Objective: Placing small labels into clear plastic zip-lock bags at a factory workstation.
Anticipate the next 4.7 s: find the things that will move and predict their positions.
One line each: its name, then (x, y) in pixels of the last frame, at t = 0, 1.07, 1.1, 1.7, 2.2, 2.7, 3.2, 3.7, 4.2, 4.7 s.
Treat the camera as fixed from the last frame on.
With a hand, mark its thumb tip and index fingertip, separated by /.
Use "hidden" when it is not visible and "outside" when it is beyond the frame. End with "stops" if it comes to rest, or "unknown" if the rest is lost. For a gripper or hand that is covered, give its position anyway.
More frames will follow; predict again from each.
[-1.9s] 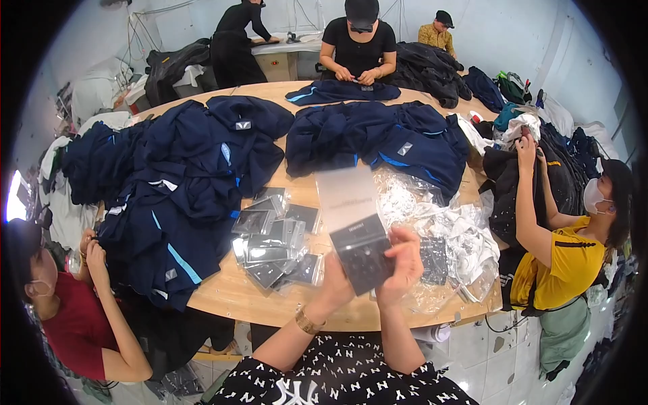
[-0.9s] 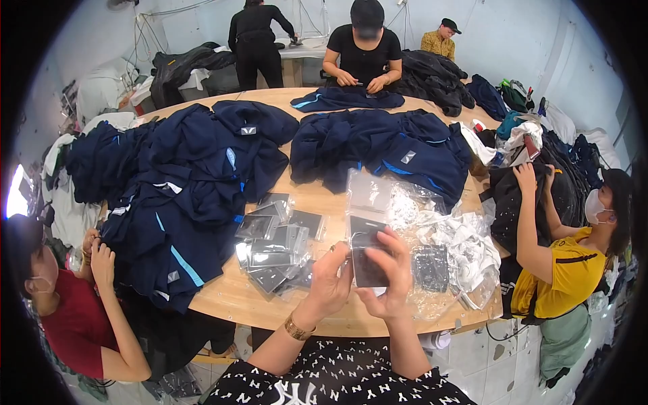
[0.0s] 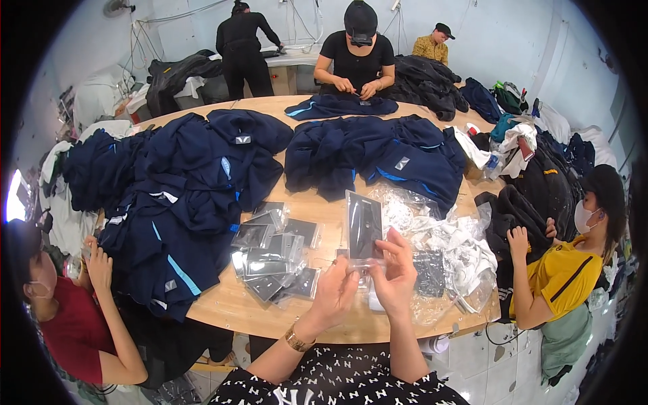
black card label: (366, 230) (333, 238) (334, 239) (261, 236) (243, 253) stops
small clear zip-lock bag: (366, 231) (334, 241) (335, 242) (268, 239) (246, 252) stops
black card label: hidden hidden hidden (425, 270) (425, 270) (425, 268) (405, 278) (350, 262) (348, 258) (337, 251)
small clear zip-lock bag: hidden hidden hidden hidden hidden (385, 283) (384, 282) (340, 256) (344, 257) (335, 256)
left hand: (355, 277)/(354, 268) (350, 272)/(352, 267) (349, 272)/(351, 266) (284, 262)/(285, 273) (322, 272)/(321, 277) (383, 288)/(370, 266) (374, 275)/(369, 268) (330, 261)/(329, 259) (334, 270)/(324, 272) (333, 258)/(338, 261)
right hand: (370, 263)/(377, 245) (363, 259)/(361, 264) (360, 260)/(359, 265) (340, 297)/(338, 293) (411, 286)/(426, 272) (414, 284)/(425, 273) (417, 283)/(418, 269) (372, 268)/(359, 264) (361, 258)/(362, 258) (346, 269)/(346, 255)

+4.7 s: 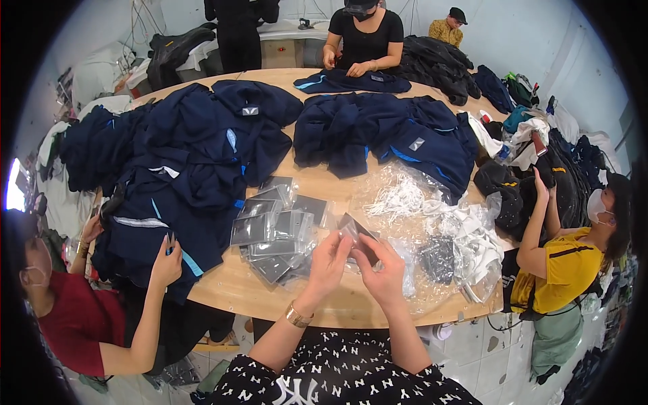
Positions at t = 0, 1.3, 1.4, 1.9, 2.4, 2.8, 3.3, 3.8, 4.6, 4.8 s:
black card label: (356, 234) (363, 243) (365, 244) (367, 246) (367, 245) (370, 232) (363, 248) (349, 266) (362, 272) (369, 274)
small clear zip-lock bag: (351, 238) (336, 240) (336, 241) (336, 241) (343, 252) (320, 241) (302, 223) (313, 215) (336, 215) (335, 216)
left hand: (350, 240)/(353, 243) (348, 259)/(340, 257) (343, 258)/(337, 250) (339, 263)/(339, 239) (325, 235)/(334, 235) (306, 230)/(322, 222) (293, 221)/(305, 206) (313, 213)/(329, 209) (333, 212)/(347, 209) (335, 212)/(349, 211)
right hand: (362, 252)/(364, 237) (356, 260)/(357, 252) (358, 259)/(360, 253) (362, 253)/(366, 254) (366, 254)/(362, 247) (381, 244)/(382, 232) (376, 249)/(387, 226) (365, 258)/(369, 247) (367, 258)/(374, 227) (370, 262)/(377, 231)

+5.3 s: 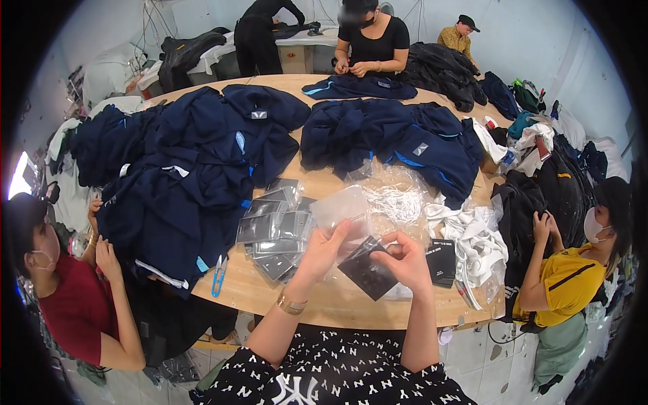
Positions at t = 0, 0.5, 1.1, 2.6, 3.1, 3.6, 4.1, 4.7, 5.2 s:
black card label: (372, 268) (376, 259) (382, 258) (376, 258) (374, 258) (373, 256) (384, 260) stops
small clear zip-lock bag: (344, 218) (346, 216) (359, 206) (365, 228) (361, 231) (332, 230) (356, 234) (340, 225) (343, 221)
left hand: (345, 221)/(359, 225) (345, 222)/(363, 228) (350, 253)/(358, 250) (345, 246)/(343, 245) (350, 258)/(356, 252) (348, 238)/(353, 234) (367, 245)/(374, 238) (350, 227)/(354, 226) (354, 223)/(358, 222)
right hand: (373, 255)/(380, 244) (382, 242)/(384, 240) (387, 241)/(391, 221) (391, 239)/(396, 224) (387, 241)/(390, 226) (387, 269)/(391, 221) (408, 263)/(390, 234) (401, 260)/(395, 226) (393, 254)/(393, 226)

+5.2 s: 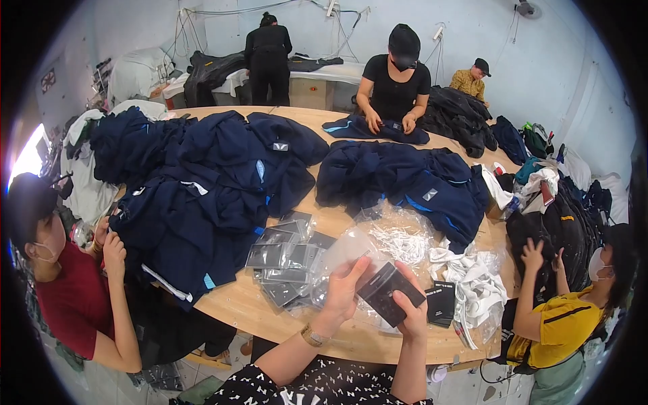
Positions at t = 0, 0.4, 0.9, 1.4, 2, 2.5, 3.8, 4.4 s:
black card label: (391, 294) (388, 291) (384, 292) (394, 282) (394, 284) (398, 290) (375, 285) (390, 270)
small clear zip-lock bag: (353, 258) (348, 256) (345, 255) (378, 237) (382, 239) (383, 249) (360, 254) (388, 237)
left hand: (363, 260)/(367, 260) (366, 265)/(372, 262) (365, 266)/(372, 265) (367, 286)/(370, 276) (373, 283)/(370, 283) (378, 300)/(379, 297) (374, 276)/(377, 267) (380, 290)/(381, 271)
right hand: (397, 292)/(399, 266) (394, 292)/(400, 271) (395, 281)/(398, 264) (412, 274)/(413, 260) (411, 279)/(413, 263) (428, 283)/(418, 268) (375, 317)/(396, 265) (385, 307)/(410, 268)

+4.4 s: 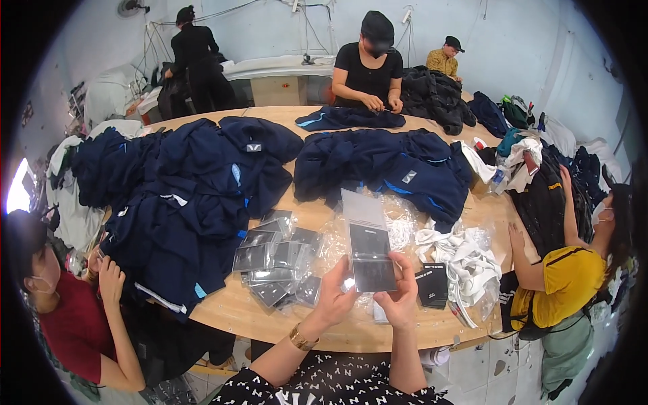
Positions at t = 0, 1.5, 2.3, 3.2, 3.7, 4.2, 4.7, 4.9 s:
black card label: (372, 258) (373, 249) (351, 241) (336, 241) (277, 256) stops
small clear zip-lock bag: (366, 225) (374, 254) (354, 246) (338, 243) (281, 256) stops
black card label: (432, 285) (432, 285) (432, 285) (432, 285) (432, 285) (442, 277) (448, 289) (456, 283)
left hand: (363, 279)/(363, 260) (374, 288)/(378, 280) (362, 277)/(361, 276) (342, 272)/(341, 282) (317, 271)/(318, 276) (386, 300)/(376, 270) (367, 284)/(363, 281) (360, 285)/(356, 282)
right hand: (370, 296)/(392, 254) (381, 276)/(393, 265) (383, 272)/(385, 261) (385, 272)/(385, 266) (447, 298)/(454, 295) (429, 293)/(457, 282) (445, 295)/(465, 284) (461, 287)/(473, 277)

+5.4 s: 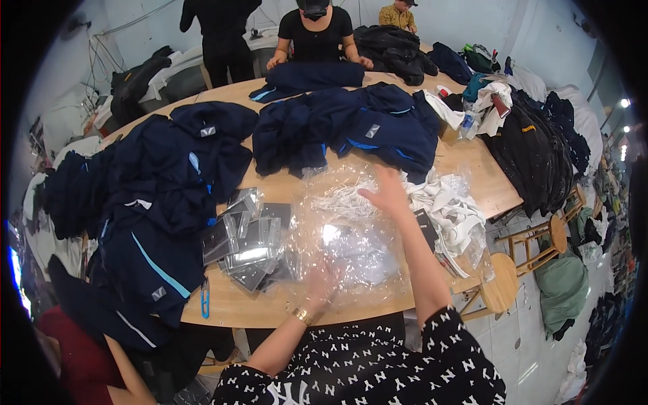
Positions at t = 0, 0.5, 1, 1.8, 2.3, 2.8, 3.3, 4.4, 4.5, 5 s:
large crumpled clear plastic bag: (347, 232) (365, 221) (436, 170) (423, 187) stops
small clear zip-lock bag: (349, 256) (352, 255) (345, 257) (349, 245) (332, 248) (333, 252) (337, 261) (341, 253) (340, 253) (332, 252)
left hand: (340, 269)/(328, 265) (340, 275)/(333, 268) (341, 276)/(337, 274) (335, 253)/(333, 252) (341, 258)/(339, 259) (338, 261)/(341, 263) (341, 266)/(334, 272) (338, 265)/(331, 273) stops
right hand: (365, 188)/(378, 170) (380, 145)/(377, 144) (358, 149)/(359, 150) (362, 253)/(358, 254) (347, 268)/(349, 260) (343, 271)/(344, 252) (347, 266)/(340, 267) (340, 268)/(332, 269) (339, 268)/(333, 269) (337, 270)/(338, 257)

